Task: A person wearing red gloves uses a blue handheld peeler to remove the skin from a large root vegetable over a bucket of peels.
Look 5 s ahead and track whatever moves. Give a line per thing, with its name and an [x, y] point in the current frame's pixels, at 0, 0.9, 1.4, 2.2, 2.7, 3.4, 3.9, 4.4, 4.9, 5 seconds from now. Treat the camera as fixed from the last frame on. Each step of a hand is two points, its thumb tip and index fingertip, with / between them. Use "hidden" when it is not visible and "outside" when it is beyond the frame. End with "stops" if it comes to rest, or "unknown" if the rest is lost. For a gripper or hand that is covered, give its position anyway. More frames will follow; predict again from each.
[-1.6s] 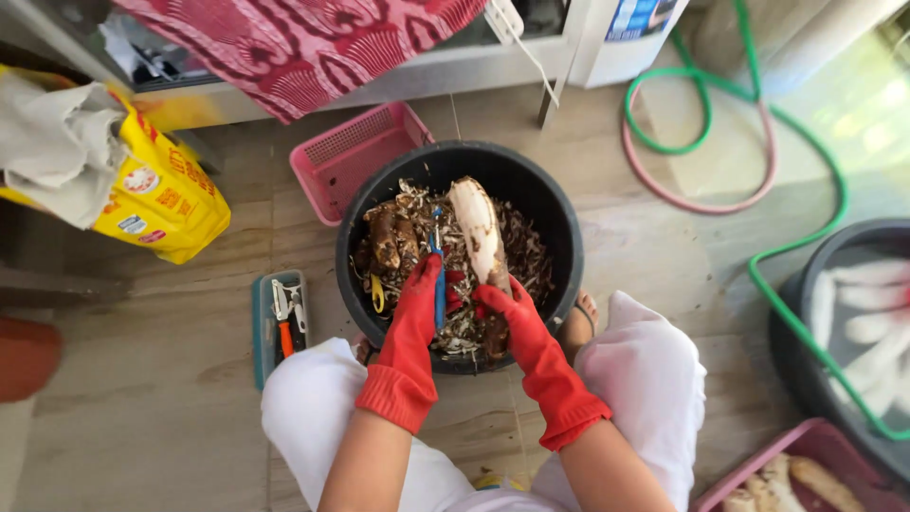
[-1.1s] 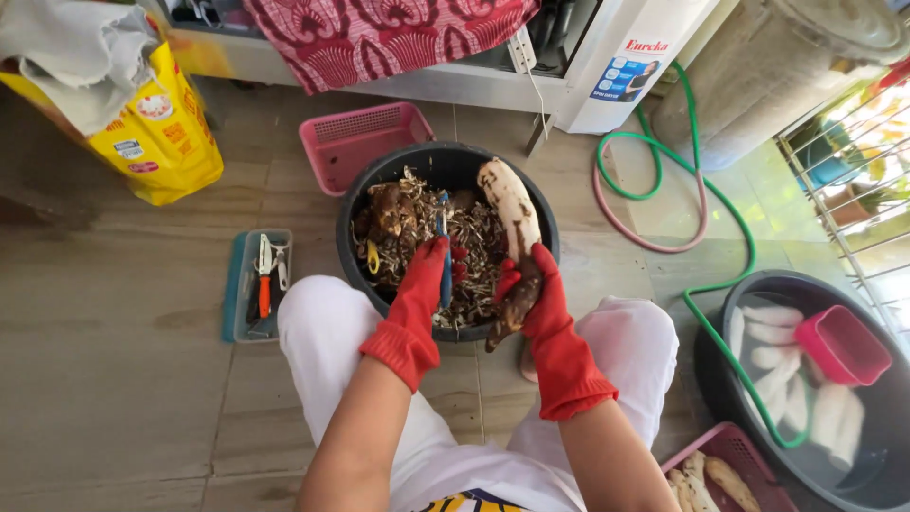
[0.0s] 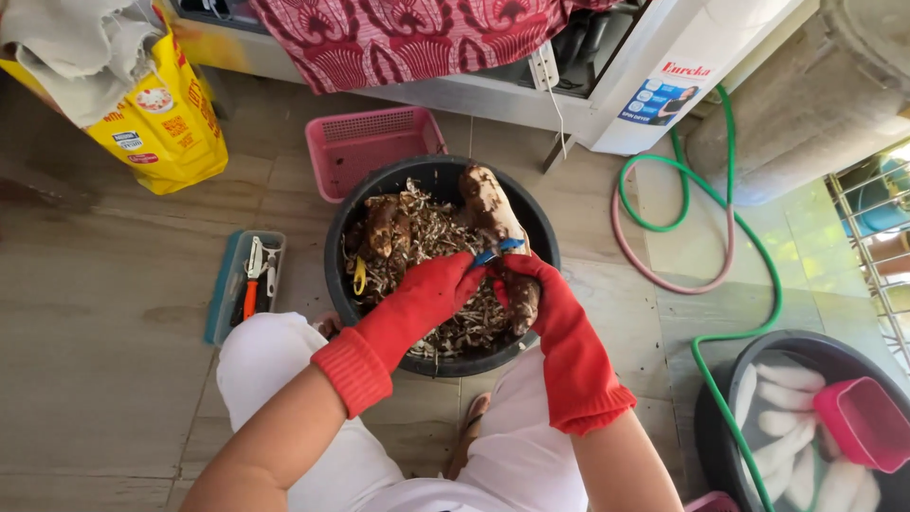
large cassava root: [505, 239] [506, 266] [516, 250] [513, 252] [510, 257] [516, 249] [510, 260] [506, 260] [517, 242] [522, 235]
blue handheld peeler: [491, 255] [461, 209] [503, 255] [502, 253] [496, 231] [488, 253] [450, 186] [441, 221] stops
left hand: [480, 268]/[468, 272] [459, 230]/[452, 232] [493, 272]/[488, 260] [497, 266]/[492, 263] [485, 249]/[478, 244] [473, 273]/[478, 265] [456, 211]/[455, 217] [448, 195]/[452, 208] [443, 184]/[446, 210] [441, 182]/[445, 209]
right hand: [508, 261]/[511, 249] [515, 283]/[512, 287] [527, 268]/[511, 273] [509, 272]/[515, 253] [504, 270]/[514, 247] [533, 258]/[506, 268] [530, 273]/[502, 281] [528, 264]/[494, 276] [549, 256]/[534, 235] [537, 262]/[539, 226]

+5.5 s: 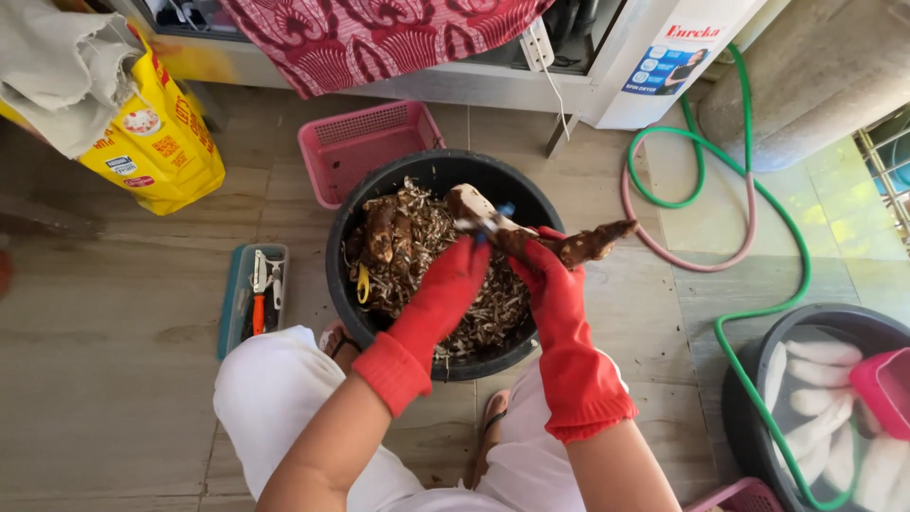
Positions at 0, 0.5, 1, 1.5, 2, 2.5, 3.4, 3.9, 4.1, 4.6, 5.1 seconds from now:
large cassava root: [529, 242] [532, 252] [530, 252] [538, 255] [529, 258] [534, 258] [539, 252] [543, 258] stops
blue handheld peeler: [489, 225] [434, 201] [437, 206] [461, 215] [451, 220] [474, 239] [482, 222] [453, 212] [461, 213] [448, 208] [461, 212]
left hand: [485, 241]/[481, 250] [437, 220]/[434, 232] [445, 231]/[447, 240] [462, 238]/[451, 246] [453, 239]/[447, 250] [471, 261]/[463, 255] [485, 242]/[475, 252] [463, 225]/[459, 242] [476, 256]/[465, 239] [448, 225]/[443, 229] [451, 226]/[450, 233]
right hand: [529, 244]/[541, 230] [533, 261]/[544, 244] [536, 256]/[544, 241] [544, 253]/[550, 245] [537, 256]/[545, 245] [548, 255]/[553, 250] [559, 240]/[552, 235] [564, 249]/[560, 241] [568, 245]/[561, 238] [586, 248]/[571, 243] [575, 249]/[564, 242]

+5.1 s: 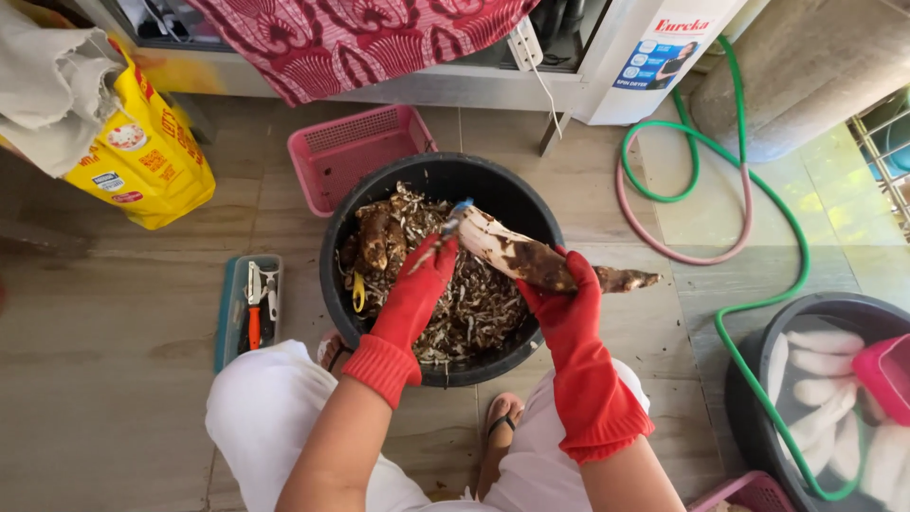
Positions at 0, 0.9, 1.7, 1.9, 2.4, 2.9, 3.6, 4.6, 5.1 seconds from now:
large cassava root: [540, 265] [524, 257] [520, 268] [518, 267] [517, 271] [533, 282] [495, 171] [470, 276] [464, 288]
blue handheld peeler: [454, 220] [510, 252] [500, 266] [456, 254] [503, 275] [499, 265] [480, 241] [434, 226] [434, 228]
left hand: [444, 235]/[444, 242] [514, 273]/[510, 276] [492, 289]/[491, 286] [462, 274]/[453, 269] [508, 292]/[504, 299] [514, 330]/[496, 260] [512, 177]/[491, 181] [441, 246]/[426, 254] [431, 247]/[417, 255]
right hand: [570, 255]/[559, 248] [526, 241]/[529, 247] [533, 249]/[526, 255] [533, 246]/[522, 251] [524, 253]/[527, 262] [522, 258]/[518, 263] [473, 254]/[512, 197] [459, 302]/[468, 274] [449, 317]/[466, 281]

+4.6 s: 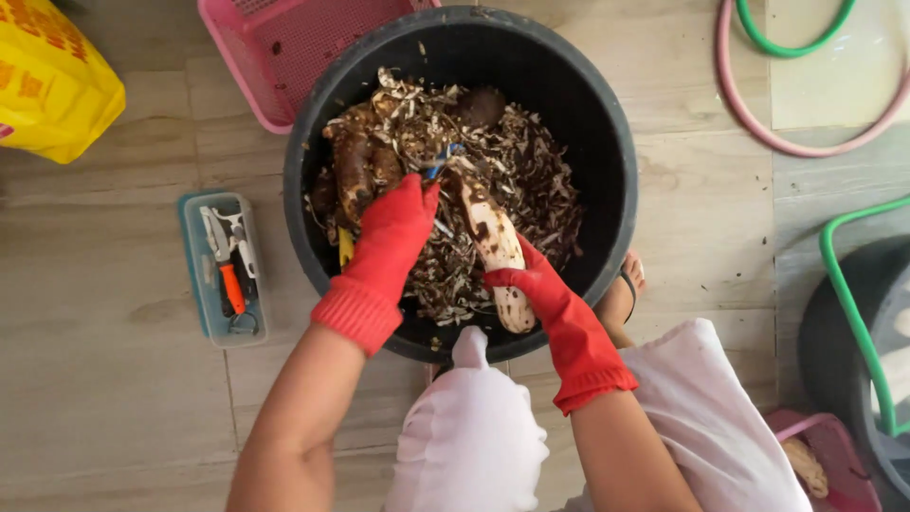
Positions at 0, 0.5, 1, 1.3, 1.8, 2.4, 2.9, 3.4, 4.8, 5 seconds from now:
large cassava root: [493, 242] [484, 250] [482, 247] [475, 240] [475, 251] [471, 252] [476, 248] [510, 257] [513, 253] [516, 248]
blue handheld peeler: [437, 165] [436, 175] [479, 230] [420, 170] [424, 200] [443, 225] [442, 227] [467, 208] [441, 184] [454, 181]
left hand: [449, 200]/[428, 207] [434, 210]/[416, 215] [464, 241]/[442, 246] [418, 190]/[394, 194] [428, 233]/[408, 233] [439, 247]/[416, 251] [438, 257]/[422, 252] [458, 244]/[447, 239] [441, 194]/[423, 204] [455, 204]/[439, 210]
right hand: [481, 286]/[490, 235] [467, 296]/[487, 235] [470, 299]/[492, 233] [474, 298]/[494, 231] [496, 302]/[501, 247] [492, 304]/[495, 251] [489, 300]/[499, 245] [494, 290]/[505, 244] [496, 291]/[523, 230] [494, 289]/[521, 226]

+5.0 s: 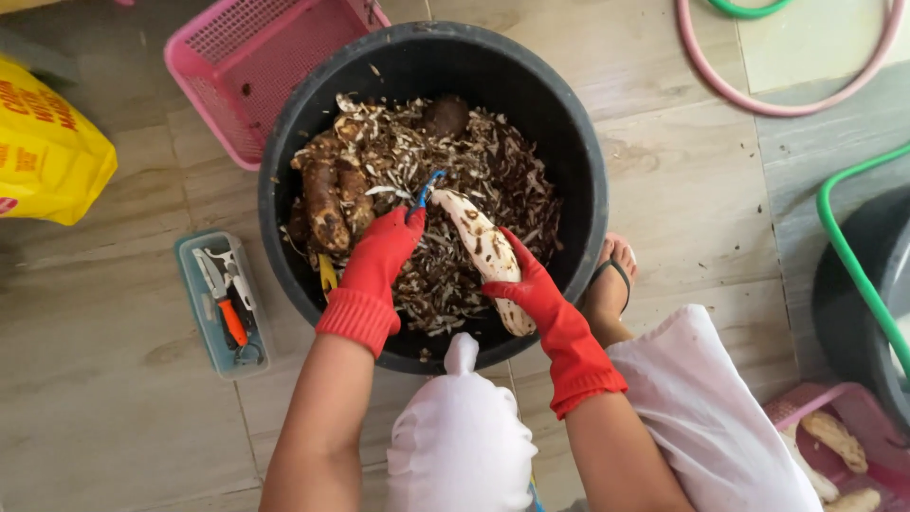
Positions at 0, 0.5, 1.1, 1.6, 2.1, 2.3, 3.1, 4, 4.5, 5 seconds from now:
large cassava root: [492, 253] [488, 258] [501, 250] [500, 250] [503, 261] [506, 245] [514, 246] [512, 254] [517, 250] [516, 261]
blue handheld peeler: [424, 195] [408, 201] [413, 185] [431, 201] [432, 187] [477, 227] [426, 170] [472, 197] [424, 160] [445, 192]
left hand: [424, 218]/[414, 224] [411, 211]/[400, 221] [428, 213]/[422, 228] [434, 227]/[435, 245] [437, 219]/[431, 228] [471, 253]/[462, 253] [434, 205]/[424, 212] [462, 216]/[451, 220] [436, 196]/[427, 207] [446, 212]/[433, 222]
right hand: [474, 295]/[496, 231] [480, 291]/[502, 230] [498, 262]/[507, 237] [493, 265]/[504, 235] [519, 265]/[497, 283] [534, 254]/[503, 271] [557, 255]/[521, 270] [556, 262]/[522, 287] [556, 263]/[524, 275] [536, 268]/[505, 290]

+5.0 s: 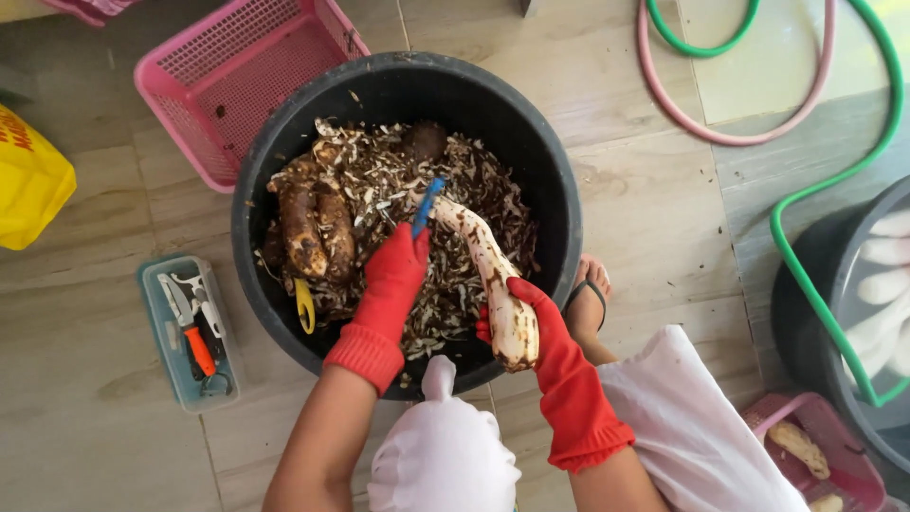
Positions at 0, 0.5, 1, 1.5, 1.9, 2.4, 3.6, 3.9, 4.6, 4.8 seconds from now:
large cassava root: [496, 276] [486, 271] [528, 250] [532, 263] [530, 261] [535, 256] [531, 259] [532, 257] [521, 259] [518, 267]
blue handheld peeler: [425, 208] [377, 184] [378, 197] [396, 220] [404, 232] [416, 239] [437, 260] [433, 256] [434, 242] [402, 229]
left hand: [426, 228]/[413, 238] [401, 187]/[413, 194] [406, 217]/[404, 231] [400, 247]/[390, 259] [404, 260]/[397, 265] [414, 266]/[410, 272] [420, 276]/[417, 279] [424, 281]/[421, 282] [426, 268]/[423, 264] [412, 259]/[410, 258]
right hand: [516, 283]/[486, 305] [525, 286]/[487, 292] [515, 254]/[526, 227] [512, 269]/[532, 237] [506, 274]/[526, 238] [516, 271]/[532, 235] [534, 254]/[539, 240] [543, 251]/[543, 241] [551, 246]/[530, 252] [554, 246]/[537, 252]

